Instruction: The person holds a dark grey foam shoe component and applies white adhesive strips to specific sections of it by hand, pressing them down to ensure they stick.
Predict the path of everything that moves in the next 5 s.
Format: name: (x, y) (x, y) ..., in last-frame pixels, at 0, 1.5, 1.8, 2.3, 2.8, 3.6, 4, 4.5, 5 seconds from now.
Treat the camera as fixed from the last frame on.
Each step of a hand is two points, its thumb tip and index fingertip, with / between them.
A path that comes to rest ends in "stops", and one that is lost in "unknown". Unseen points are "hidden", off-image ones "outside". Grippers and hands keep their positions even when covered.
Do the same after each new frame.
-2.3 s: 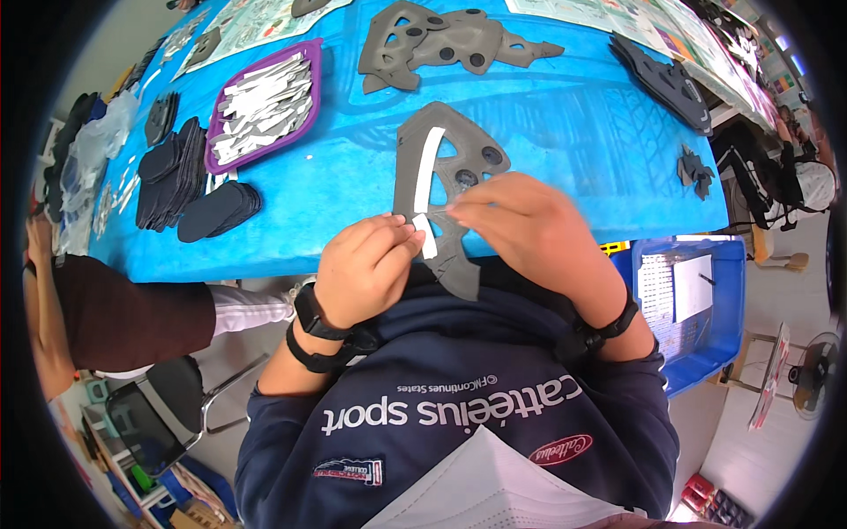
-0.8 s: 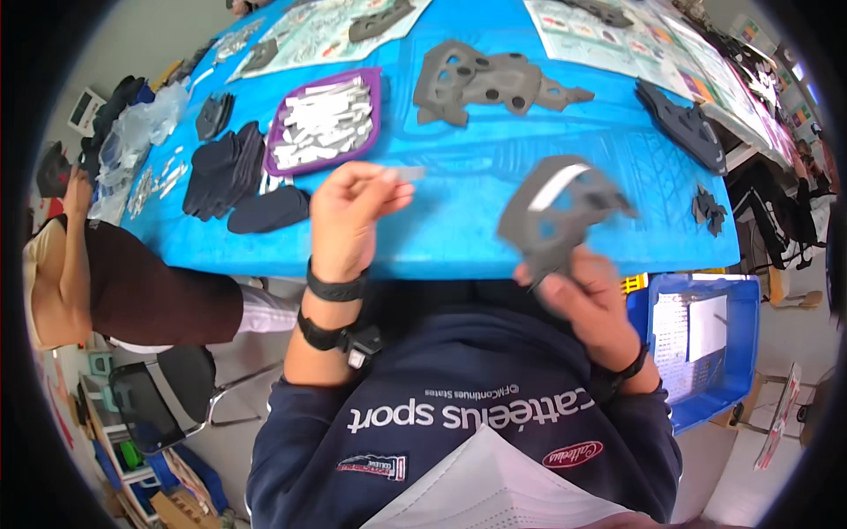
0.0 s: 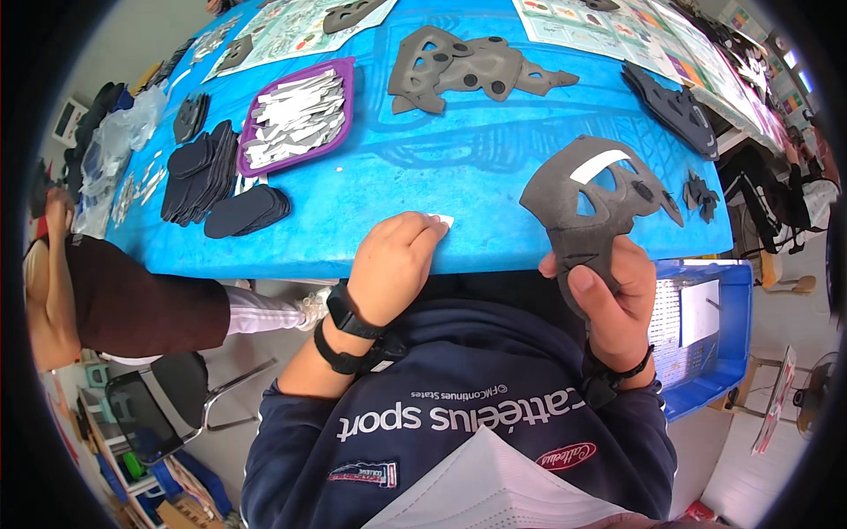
dark grey foam shoe component: (590, 212) (479, 181) (477, 194) (475, 197) (473, 196) (468, 191) (516, 179) (453, 195) (453, 196)
short white adhesive strip: (441, 222) (427, 213) (432, 224) (433, 226) (433, 226) (404, 208) (453, 206) (509, 213) (500, 213)
oval black and white fabric pad: (241, 213) (241, 213) (241, 213) (241, 213) (241, 213) (241, 213) (241, 213) (261, 206) (256, 210)
left hand: (441, 244)/(440, 225) (415, 227)/(403, 221) (410, 232)/(393, 229) (410, 231)/(398, 232) (407, 233)/(397, 228) (421, 219)/(384, 181) (381, 226)/(354, 164) (258, 231)/(252, 192) (226, 221)/(204, 163)
right hand: (571, 274)/(556, 268) (525, 216)/(531, 193) (529, 221)/(536, 186) (528, 218)/(532, 188) (526, 215)/(532, 190) (521, 227)/(518, 201) (544, 195)/(559, 170) (429, 288)/(420, 237) (486, 243)/(507, 165)

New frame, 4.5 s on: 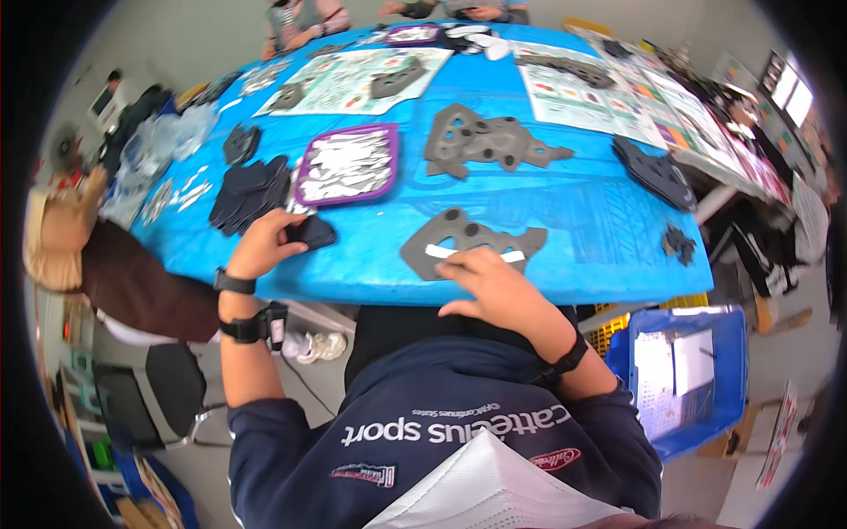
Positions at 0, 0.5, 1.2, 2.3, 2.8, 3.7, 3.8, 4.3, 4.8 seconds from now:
dark grey foam shoe component: (470, 242) (469, 244) (469, 244) (473, 255) (475, 255) (464, 244) (464, 241) (493, 195) (535, 203)
oval black and white fabric pad: (308, 233) (306, 234) (469, 249) (475, 258) (473, 255) (474, 254) (474, 253) hidden hidden
left hand: (301, 254)/(302, 220) (280, 236)/(270, 183) (445, 281)/(442, 227) (444, 285)/(448, 250) (443, 279)/(449, 247) (418, 287)/(443, 241) (418, 284)/(442, 239) (411, 283)/(319, 221) (491, 241)/(490, 216)
right hand: (446, 312)/(443, 271) (493, 279)/(513, 218) (518, 287)/(515, 252) (520, 285)/(514, 260) (519, 285)/(511, 258) (506, 296)/(511, 248) (505, 294)/(511, 248) (533, 250)/(529, 240) (615, 230)/(619, 205)

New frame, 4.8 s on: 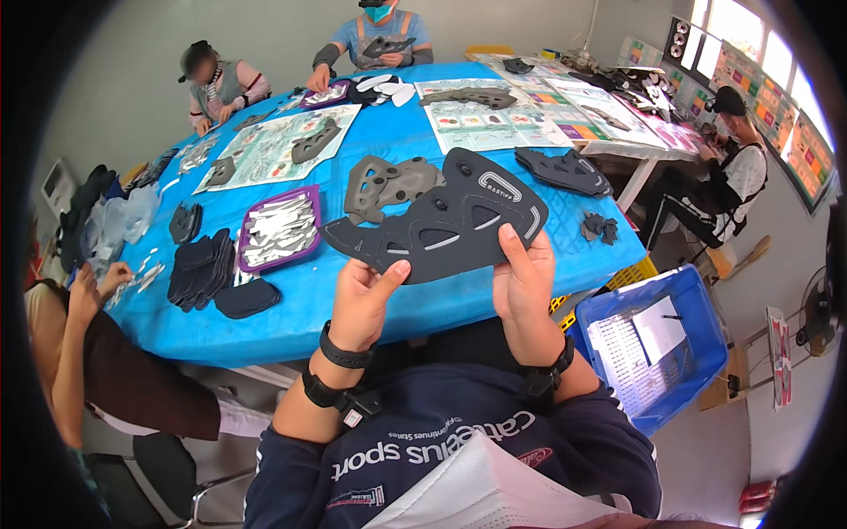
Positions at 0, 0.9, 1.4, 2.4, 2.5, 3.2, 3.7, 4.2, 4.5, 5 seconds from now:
dark grey foam shoe component: (443, 227) (545, 161) (565, 166) stops
dark grey foam shoe component: (381, 183) (381, 183) (380, 175) (375, 159) (380, 154) (355, 243) (384, 283) (384, 280) (381, 283) (367, 272)
left hand: (403, 266)/(399, 246) (413, 218)/(408, 192) (388, 181)/(366, 170) (370, 156)/(368, 154) (371, 149)/(371, 146) (322, 256)/(331, 239) (360, 309)/(366, 283) (359, 326)/(389, 314) (360, 320)/(380, 309) (376, 313)/(398, 300)
right hand: (507, 228)/(508, 207) (553, 162)/(569, 140) (480, 257)/(485, 230) (602, 303)/(573, 249) (537, 293)/(500, 255) (549, 267)/(584, 173) (419, 310)/(420, 250) (435, 293)/(431, 251) (435, 304)/(441, 248) (473, 323)/(452, 293)

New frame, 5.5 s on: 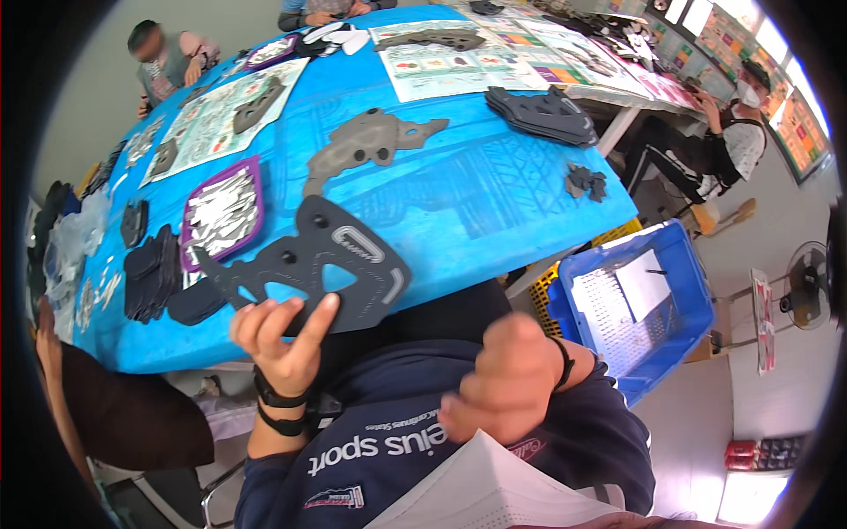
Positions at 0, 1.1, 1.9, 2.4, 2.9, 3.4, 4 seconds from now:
dark grey foam shoe component: (304, 275) (313, 278) (328, 280) (292, 304) (198, 306) (266, 253) (298, 278)
left hand: (304, 321)/(328, 302) (300, 317)/(322, 303) (312, 321)/(335, 310) (270, 336)/(263, 307) (193, 326)/(190, 304) (239, 271)/(245, 255) (279, 286)/(287, 271)
right hand: (451, 384)/(455, 384) (520, 371)/(495, 279) (455, 263)/(464, 186) (390, 319)/(400, 229) (486, 269)/(549, 159) (393, 299)/(398, 213) (401, 289)/(412, 298)

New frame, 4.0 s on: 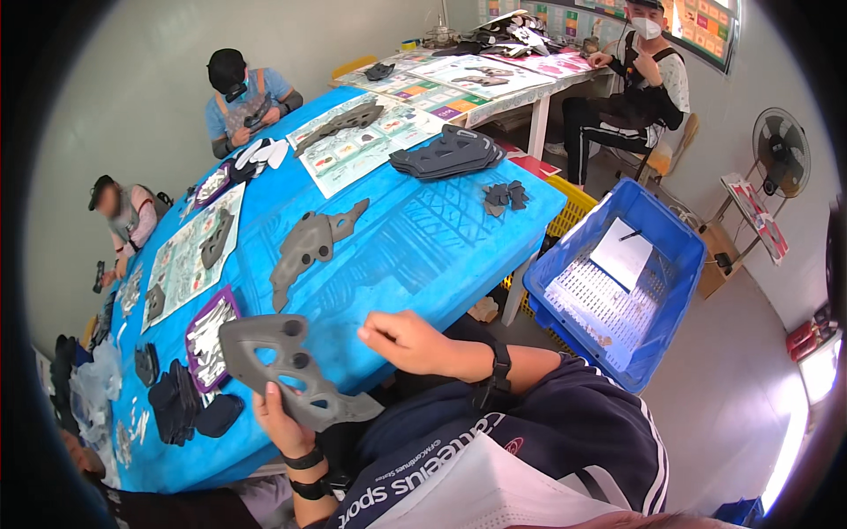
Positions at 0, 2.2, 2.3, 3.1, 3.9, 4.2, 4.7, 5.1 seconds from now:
dark grey foam shoe component: (285, 373) (307, 384) (303, 383) (311, 376) (302, 387) (294, 394) (287, 395) (276, 384)
left hand: (272, 383)/(275, 370) (304, 411)/(259, 392) (302, 412)/(253, 396) (306, 407)/(255, 388) (288, 415)/(244, 395) (278, 419)/(236, 402) (268, 416)/(225, 403) (260, 400)/(231, 375)
right hand: (359, 357)/(374, 361) (447, 395)/(386, 338) (440, 398)/(371, 357) (430, 406)/(381, 402) (439, 407)/(368, 326) (455, 421)/(409, 420) (705, 404)/(665, 442) (377, 434)/(387, 438)

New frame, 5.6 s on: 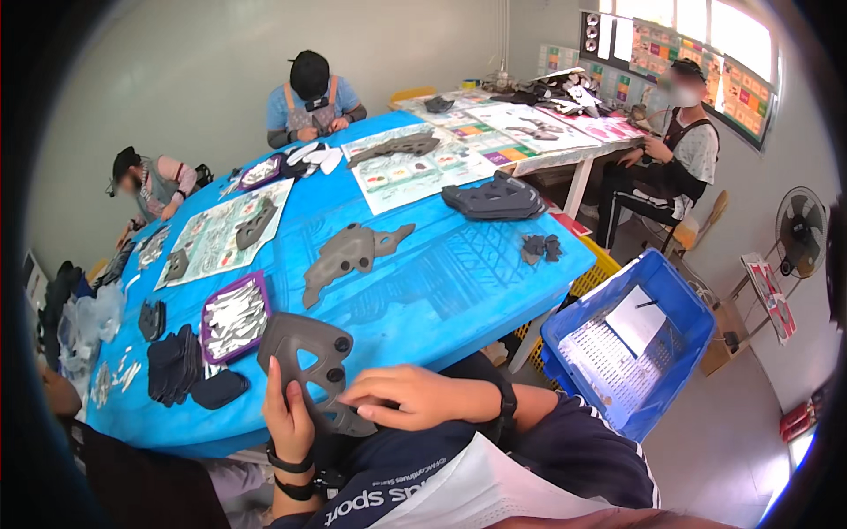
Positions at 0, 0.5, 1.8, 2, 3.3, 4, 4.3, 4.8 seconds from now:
dark grey foam shoe component: (312, 373) (259, 388) (146, 420) (187, 399) (334, 381) (283, 346) (329, 343) (353, 338)
left hand: (291, 386)/(272, 356) (244, 406)/(200, 389) (134, 427)/(120, 421) (171, 414)/(152, 400) (332, 407)/(328, 379) (306, 372)/(282, 347) (322, 376)/(339, 353) (296, 379)/(263, 338)
right hand: (370, 426)/(350, 404) (414, 399)/(391, 388) (557, 256)/(557, 267) (553, 279)/(555, 260) (393, 363)/(389, 358) (391, 358)/(402, 308) (392, 376)/(377, 368) (421, 341)/(415, 324)

